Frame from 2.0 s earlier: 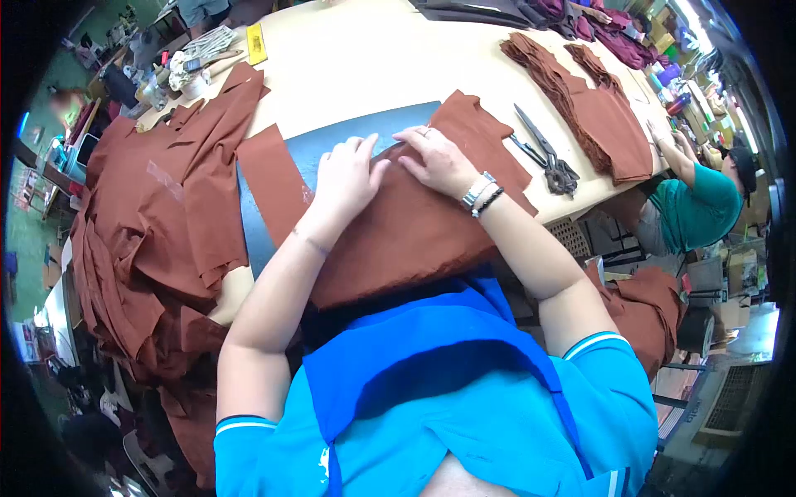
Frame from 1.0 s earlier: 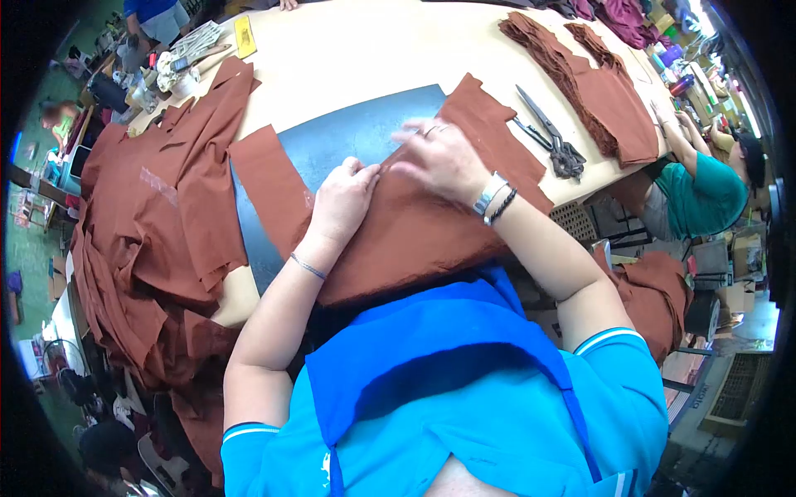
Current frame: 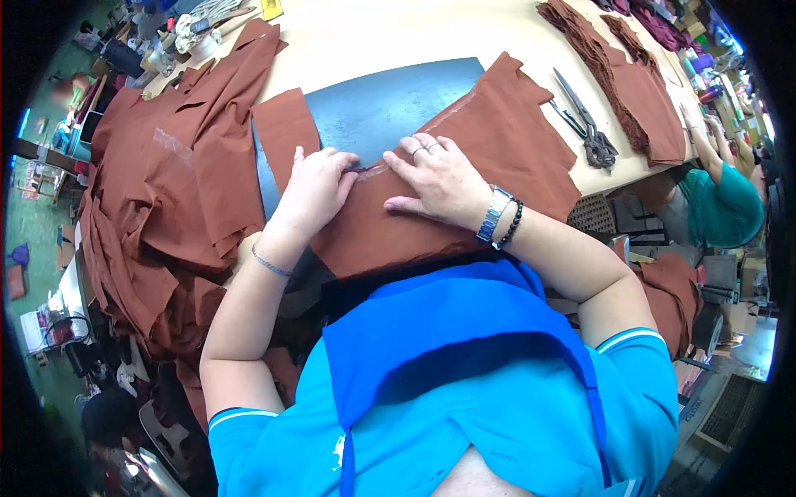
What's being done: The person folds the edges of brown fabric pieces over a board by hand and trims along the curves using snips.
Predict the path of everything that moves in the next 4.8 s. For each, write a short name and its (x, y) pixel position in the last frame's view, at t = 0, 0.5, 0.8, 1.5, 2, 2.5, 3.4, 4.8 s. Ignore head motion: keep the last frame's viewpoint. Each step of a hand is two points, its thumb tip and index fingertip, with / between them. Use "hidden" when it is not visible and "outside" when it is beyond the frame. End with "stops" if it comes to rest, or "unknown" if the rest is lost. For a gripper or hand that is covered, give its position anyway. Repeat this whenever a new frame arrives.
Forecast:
brown fabric piece: (417, 224) (411, 230) (410, 233) (411, 233) (390, 209) (185, 327) (209, 408) (209, 408)
brown fabric piece: (174, 168) (174, 168) (174, 168) (174, 168) (174, 168) (174, 168) (174, 168) (279, 30)
left hand: (353, 172)/(355, 168) (336, 179)/(343, 175) (327, 176)/(336, 175) (318, 176)/(323, 173) (325, 240)/(289, 229) (126, 406)/(121, 382) (177, 384)/(173, 383) (363, 140)/(365, 101)
right hand: (389, 205)/(386, 155) (375, 216)/(370, 165) (372, 219)/(363, 169) (357, 227)/(343, 171) (401, 211)/(392, 153) (397, 142)/(391, 107) (396, 153)/(392, 126) (473, 89)/(461, 72)

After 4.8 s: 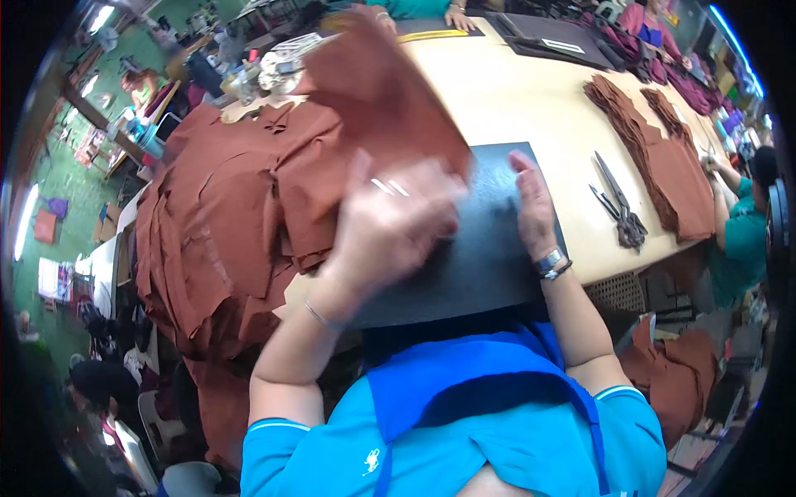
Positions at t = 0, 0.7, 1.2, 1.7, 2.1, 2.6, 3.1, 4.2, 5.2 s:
brown fabric piece: (386, 118) (550, 198) (461, 174) (461, 184) (450, 175) (390, 49) (451, 180) (483, 164) (457, 177)
small black thread snips: (606, 203) (606, 203) (606, 203) (606, 203) (606, 203) (606, 203) (600, 194) (461, 271) (460, 238)
left hand: (433, 214)/(438, 183) (326, 208)/(311, 189) (355, 183)/(355, 192) (381, 193)/(372, 169) (361, 189)/(355, 186) (194, 90)/(189, 76) (346, 248)/(322, 231) (402, 208)/(404, 197) (393, 224)/(400, 217)
right hand: (522, 176)/(514, 159) (584, 435)/(541, 431) (514, 184)/(524, 196) (507, 157)/(475, 155) (514, 166)/(506, 156) (607, 35)/(577, 26) (605, 199)/(606, 184) (445, 285)/(457, 278) (458, 225)/(444, 245)

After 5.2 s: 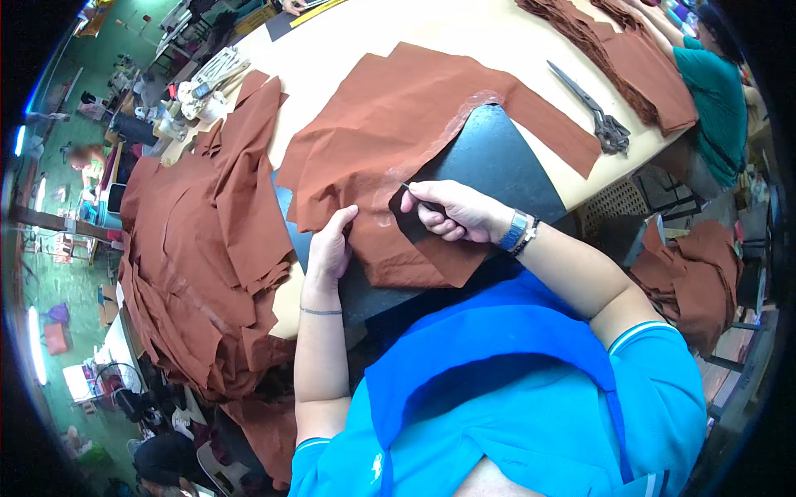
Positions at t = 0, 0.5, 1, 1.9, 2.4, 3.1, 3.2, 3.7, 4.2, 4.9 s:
brown fabric piece: (386, 137) (383, 136) (383, 132) (369, 131) (368, 128) (363, 128) (364, 128) (363, 128) (365, 143) (364, 198)
small black thread snips: (420, 199) (422, 201) (421, 206) (483, 144) (474, 141) (472, 145) (472, 145) (472, 146) (517, 123) (558, 94)
left hand: (348, 206)/(354, 195) (347, 205)/(356, 196) (352, 209)/(355, 203) (423, 152)/(421, 151) (421, 151)/(420, 147) (421, 151)/(418, 147) (420, 151)/(418, 147) (421, 151)/(419, 147) (400, 178)/(397, 148) (374, 218)/(335, 164)
right hand: (412, 185)/(406, 211) (412, 188)/(409, 213) (410, 193)/(408, 215) (480, 126)/(463, 144) (470, 123)/(456, 139) (466, 128)/(454, 146) (464, 127)/(453, 144) (464, 128)/(453, 147) (507, 100)/(497, 110) (481, 172)/(478, 138)

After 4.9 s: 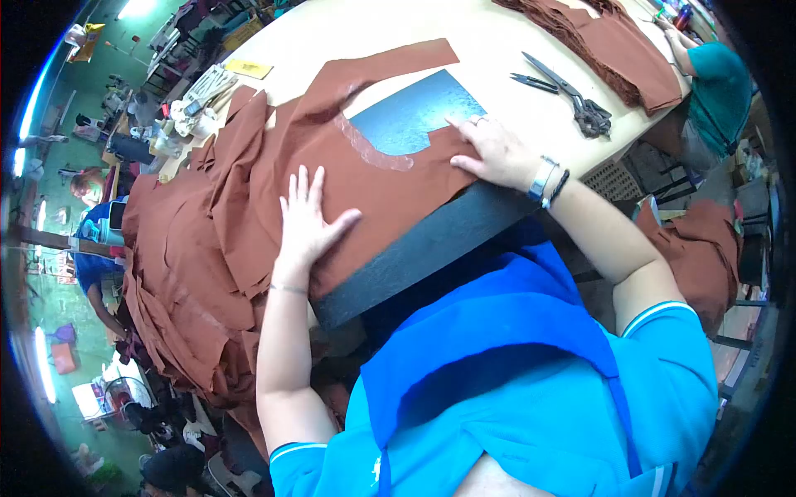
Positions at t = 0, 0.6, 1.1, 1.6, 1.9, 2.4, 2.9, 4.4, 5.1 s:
brown fabric piece: (348, 199) (405, 226) (409, 223) (403, 229) (395, 232) (386, 234) (391, 233) (429, 216) (420, 236)
left hand: (360, 218)/(320, 170) (442, 196)/(417, 172) (422, 174)/(420, 164) (397, 175)/(411, 170) (386, 175)/(399, 170) (366, 166)/(376, 160) (364, 163)/(370, 153) (384, 187)/(384, 179) (375, 200)/(377, 190)
right hand: (458, 166)/(454, 133) (493, 96)/(484, 68) (454, 156)/(444, 152) (461, 173)/(445, 164) (445, 182)/(423, 165) (433, 183)/(407, 165) (439, 176)/(417, 167) (424, 170)/(412, 143) (401, 213)/(392, 172)

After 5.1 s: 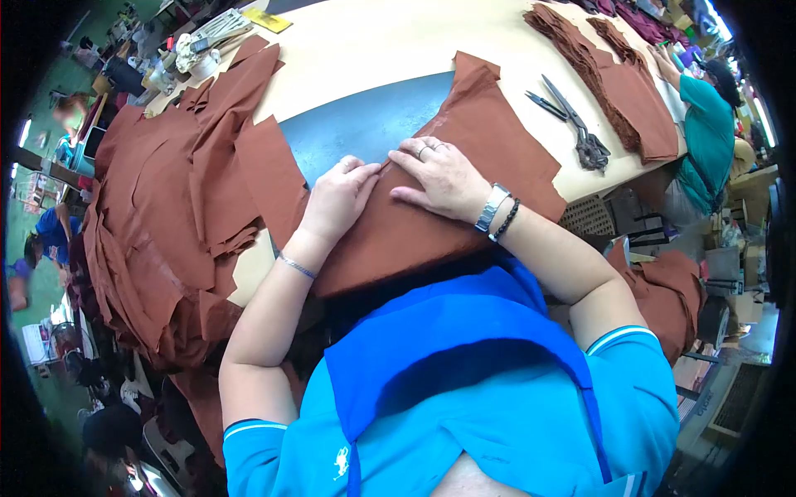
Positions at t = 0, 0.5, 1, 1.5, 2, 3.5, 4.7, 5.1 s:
brown fabric piece: (410, 224) (400, 229) (387, 244) (390, 250) (388, 247) (145, 453) (208, 408) (208, 408)
brown fabric piece: (168, 199) (168, 199) (168, 199) (168, 199) (168, 199) (168, 199) (173, 164) (279, 152)
left hand: (373, 177)/(377, 168) (350, 201)/(356, 191) (323, 208)/(329, 203) (304, 214)/(314, 207) (294, 214)/(303, 205) unknown
right hand: (397, 196)/(396, 153) (393, 205)/(399, 150) (366, 227)/(357, 188) (360, 247)/(339, 199) (349, 255)/(324, 203) (398, 141)/(393, 112) (399, 144)/(398, 119) (409, 127)/(407, 101)

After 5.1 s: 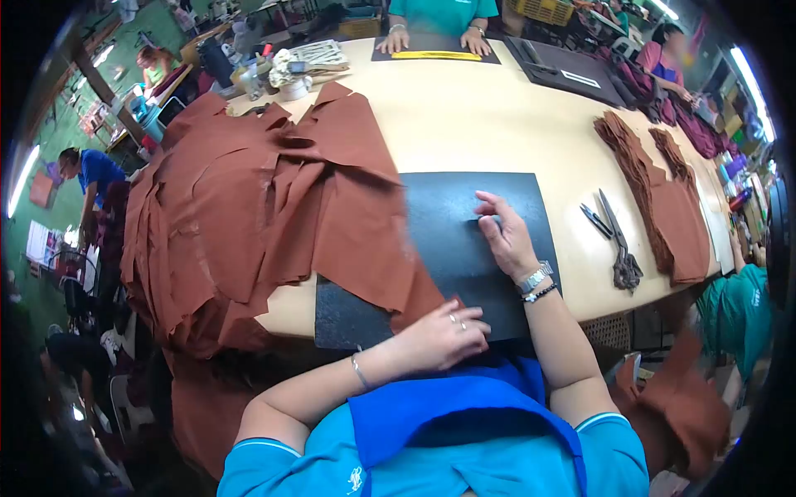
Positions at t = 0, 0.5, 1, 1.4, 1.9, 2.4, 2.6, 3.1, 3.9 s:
brown fabric piece: (354, 211) (360, 211) (409, 199) (448, 163) (443, 167) (450, 170) (446, 165) (445, 169) (441, 170)
small black thread snips: (596, 221) (596, 221) (596, 221) (596, 221) (595, 233) (481, 245) (469, 245) (461, 232) (460, 235)
left hand: (475, 351)/(478, 342) (411, 289)/(390, 246) (411, 274)/(409, 234) (388, 222)/(359, 192) (380, 223)/(363, 210) (422, 229)/(420, 211) (405, 232)/(408, 214) stops
right hand: (475, 223)/(478, 197) (414, 220)/(422, 179) (523, 145)/(523, 141) (584, 232)/(592, 221) (596, 235)/(597, 227) (477, 237)/(463, 241) (464, 224)/(446, 239) (457, 215)/(440, 234) (456, 218)/(442, 238)

